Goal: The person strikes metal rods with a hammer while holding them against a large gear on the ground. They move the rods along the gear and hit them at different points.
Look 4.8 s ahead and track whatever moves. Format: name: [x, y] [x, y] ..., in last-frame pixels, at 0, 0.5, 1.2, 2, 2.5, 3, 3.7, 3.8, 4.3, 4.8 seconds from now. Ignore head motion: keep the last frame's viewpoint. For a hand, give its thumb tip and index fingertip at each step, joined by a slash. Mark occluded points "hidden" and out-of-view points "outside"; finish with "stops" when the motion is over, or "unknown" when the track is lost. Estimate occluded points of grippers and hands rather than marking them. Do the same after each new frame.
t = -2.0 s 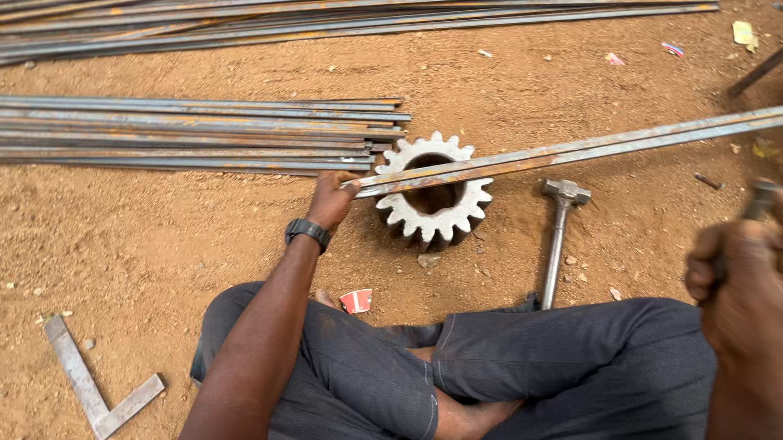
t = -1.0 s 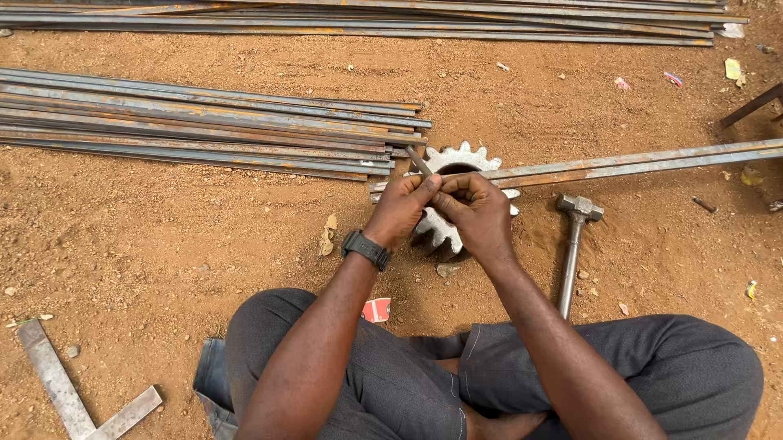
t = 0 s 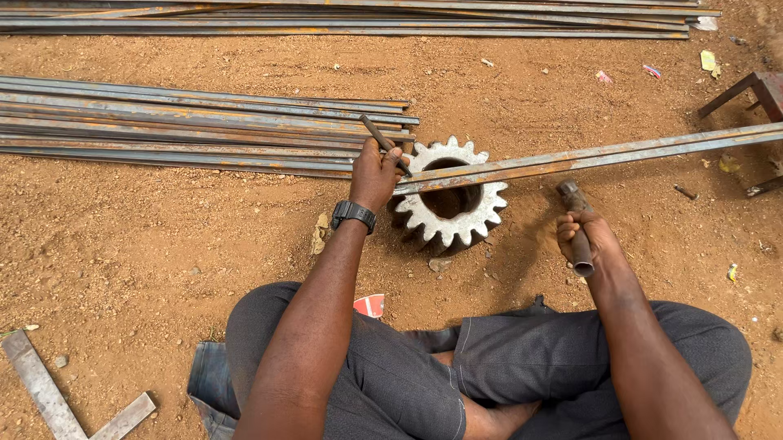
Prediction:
thin dark steel chisel: [387, 145] [390, 147] [393, 145] [408, 147] [423, 154] [419, 157] [402, 155] [400, 155] [390, 148] [383, 144]
metal-handled hammer: [576, 224] [580, 262] [512, 270] [514, 273] [599, 178] [518, 195] [522, 276] stops
left hand: [398, 148]/[394, 150] [399, 151]/[397, 151] [405, 153]/[403, 148] [412, 161]/[408, 151] [413, 170]/[415, 150] [409, 168]/[409, 157] [392, 201]/[386, 167] [389, 199]/[383, 165] [385, 199]/[375, 160] [401, 162]/[394, 149]
right hand: [571, 214]/[565, 215] [559, 273]/[558, 247] [495, 284]/[500, 273] [501, 280]/[503, 288] [586, 226]/[573, 228] [514, 203]/[522, 226] [514, 268]/[512, 288] stops

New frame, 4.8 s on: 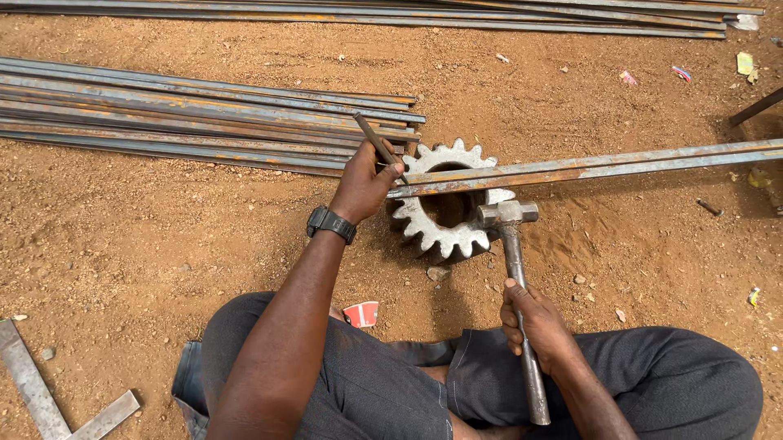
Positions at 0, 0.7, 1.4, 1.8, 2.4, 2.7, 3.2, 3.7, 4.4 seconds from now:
pair of long square metal rods: [575, 169] [575, 169] [575, 169] [575, 169] [575, 169] [575, 169] [659, 164] [690, 171] [677, 196]
thin dark steel chisel: [382, 148] [388, 150] [388, 151] [418, 161] [426, 174] [408, 155] [465, 159] [478, 167] [406, 178]
metal-handled hammer: [517, 291] [517, 289] [516, 288] [514, 285] [523, 177] [532, 262] [531, 295] [580, 290] [589, 293]
left hand: [400, 167]/[393, 154] [406, 171]/[399, 158] [407, 171]/[400, 160] [409, 181]/[411, 156] [414, 184]/[419, 171] [409, 175]/[407, 160] [452, 190]/[447, 174] [465, 200]/[459, 179] [410, 218]/[398, 197]
right hand: [510, 284]/[508, 302] [510, 283]/[508, 303] [511, 281]/[509, 303] [506, 285]/[508, 303] [520, 218]/[533, 228] [516, 263]/[524, 281] [526, 283]/[526, 300] [570, 280]/[576, 278] [579, 285]/[581, 278]

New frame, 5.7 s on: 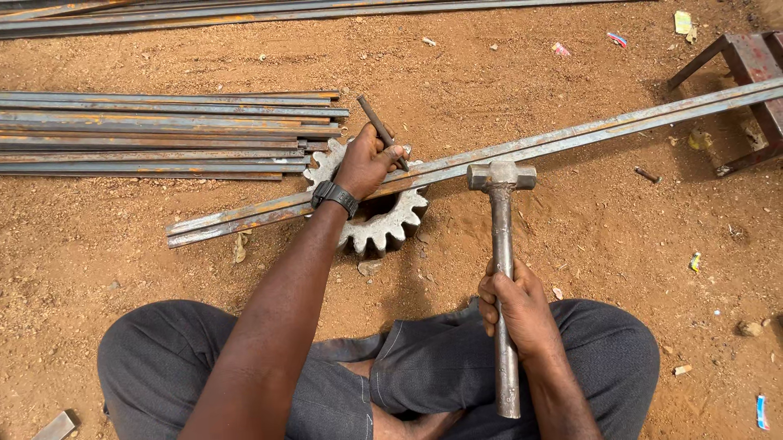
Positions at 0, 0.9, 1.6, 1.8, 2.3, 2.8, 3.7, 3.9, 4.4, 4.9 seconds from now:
pair of long square metal rods: [489, 156] [489, 156] [489, 156] [489, 156] [489, 156] [489, 156] [489, 156] [489, 156] [492, 175] [427, 184]
thin dark steel chisel: [383, 133] [410, 147] [407, 152] [394, 134] [401, 139] [414, 152] [372, 116] [361, 119] [390, 148] [231, 182]
metal-handled hammer: [503, 269] [495, 243] [483, 214] [504, 252] [506, 257] [499, 249] [514, 269] [529, 272] [527, 273] [521, 273]
left hand: [397, 147]/[391, 141] [397, 167]/[405, 143] [404, 166]/[405, 161] [411, 163]/[405, 160] [411, 168]/[406, 165] [417, 173]/[415, 156] [390, 139]/[390, 135] [378, 157]/[369, 145] [380, 193]/[369, 170] [239, 229]/[217, 207]
right hand: [493, 276]/[489, 277] [486, 264]/[497, 235] [470, 226]/[489, 174] [492, 262]/[516, 217] [493, 259]/[519, 219] [487, 261]/[513, 219] [507, 263]/[525, 230] [526, 253]/[524, 239] [521, 256]/[523, 250] [519, 260]/[519, 251]

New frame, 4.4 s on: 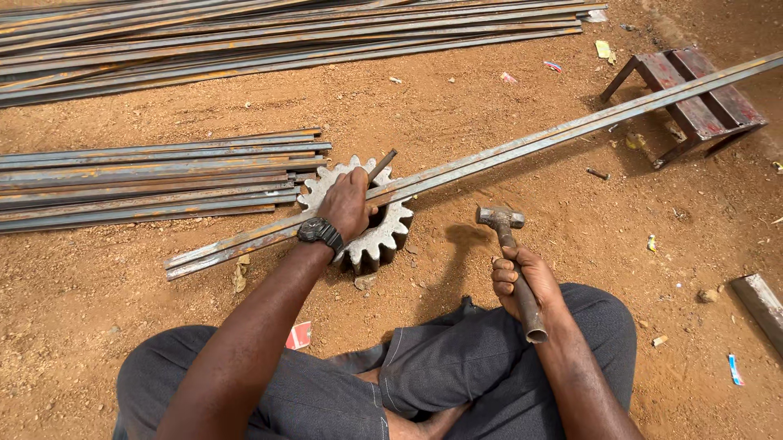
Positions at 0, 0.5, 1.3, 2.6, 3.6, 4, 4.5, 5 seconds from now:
pair of long square metal rods: [477, 163] [422, 184] [394, 187] [400, 182] stops
thin dark steel chisel: [379, 167] [236, 212] [195, 216] [366, 145] [378, 149] [392, 163] [395, 167] [382, 150]
metal-handled hammer: [514, 263] [508, 264] [508, 266] [510, 267] [476, 262] [480, 240] [456, 199] [501, 262]
left hand: [374, 208]/[362, 188] [246, 255]/[224, 235] [215, 259]/[191, 241] [381, 163]/[378, 159] [392, 168]/[385, 161] [387, 180]/[390, 161] [392, 181]/[392, 175] [397, 172]/[392, 166]
right hand: [506, 248]/[507, 244] [505, 252]/[504, 245] [503, 254]/[499, 246] [506, 258]/[501, 236] [463, 286]/[485, 233] [469, 272]/[498, 213] [446, 216]/[455, 161] [491, 258]/[499, 224]

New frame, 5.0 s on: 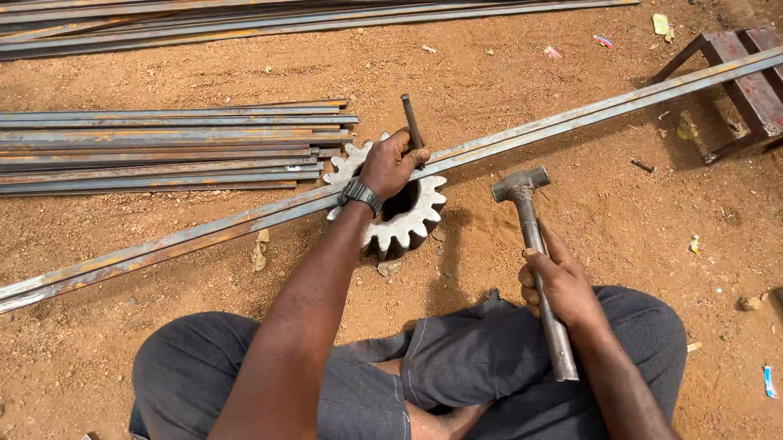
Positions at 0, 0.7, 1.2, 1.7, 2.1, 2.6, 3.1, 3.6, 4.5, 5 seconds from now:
pair of long square metal rods: [431, 164] [431, 164] [431, 164] [431, 164] [428, 166] [446, 158] [408, 168] [407, 172] [410, 185] [412, 181]
thin dark steel chisel: [414, 128] [421, 132] [438, 153] [422, 132] [406, 128] [401, 142] [255, 186] [390, 147] [369, 142] [396, 130]
metal-handled hammer: [536, 259] [541, 253] [732, 264] [535, 239] [544, 257] [534, 256] [537, 257] [540, 261] [537, 263] [535, 265]
left hand: [428, 153]/[422, 146] [431, 157]/[425, 152] [436, 170]/[440, 154] [428, 157]/[421, 154] [403, 167]/[398, 149] [391, 180]/[384, 161] [256, 221]/[243, 206] [384, 191]/[372, 171] [385, 181]/[384, 160] [415, 145]/[412, 143]
right hand: [526, 254]/[537, 218] [531, 251]/[548, 216] [606, 248]/[710, 190] [520, 245]/[535, 204] [539, 247]/[535, 233] [528, 246]/[527, 239] [529, 247]/[529, 240] [535, 249]/[532, 240] [533, 252]/[527, 242] [531, 254]/[522, 229]

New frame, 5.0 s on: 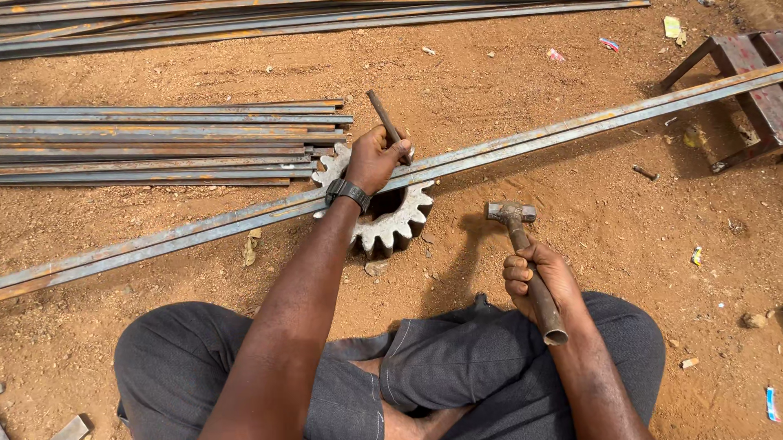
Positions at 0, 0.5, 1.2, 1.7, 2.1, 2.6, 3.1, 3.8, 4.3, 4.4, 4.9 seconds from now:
pair of long square metal rods: [398, 177] [398, 177] [398, 177] [398, 177] [398, 177] [398, 177] [398, 177] [398, 177] [398, 177] [398, 177] [376, 186]
thin dark steel chisel: [389, 126] [389, 126] [396, 128] [420, 146] [421, 143] [408, 136] [413, 137] [427, 159] [403, 123] [359, 109] [291, 179]
metal-handled hammer: [527, 263] [531, 260] [530, 263] [590, 176] [492, 195] [520, 260] [515, 262] [685, 254] [519, 253] [527, 261] [505, 250]
left hand: [408, 141]/[406, 138] [407, 145]/[406, 142] [413, 150]/[407, 150] [422, 163]/[417, 148] [422, 160]/[420, 150] [422, 159]/[416, 158] [425, 162]/[419, 159] [427, 173]/[422, 168] [415, 146]/[413, 149] [383, 126]/[384, 128] [291, 236]/[277, 202]
right hand: [523, 251]/[516, 227] [526, 252]/[519, 233] [526, 255]/[522, 229] [545, 250]/[630, 167] [475, 221]/[494, 155] [508, 260]/[523, 220] [501, 262]/[520, 222] [571, 245]/[709, 186] [512, 261]/[529, 222] [516, 256]/[523, 236] [486, 255]/[489, 246]

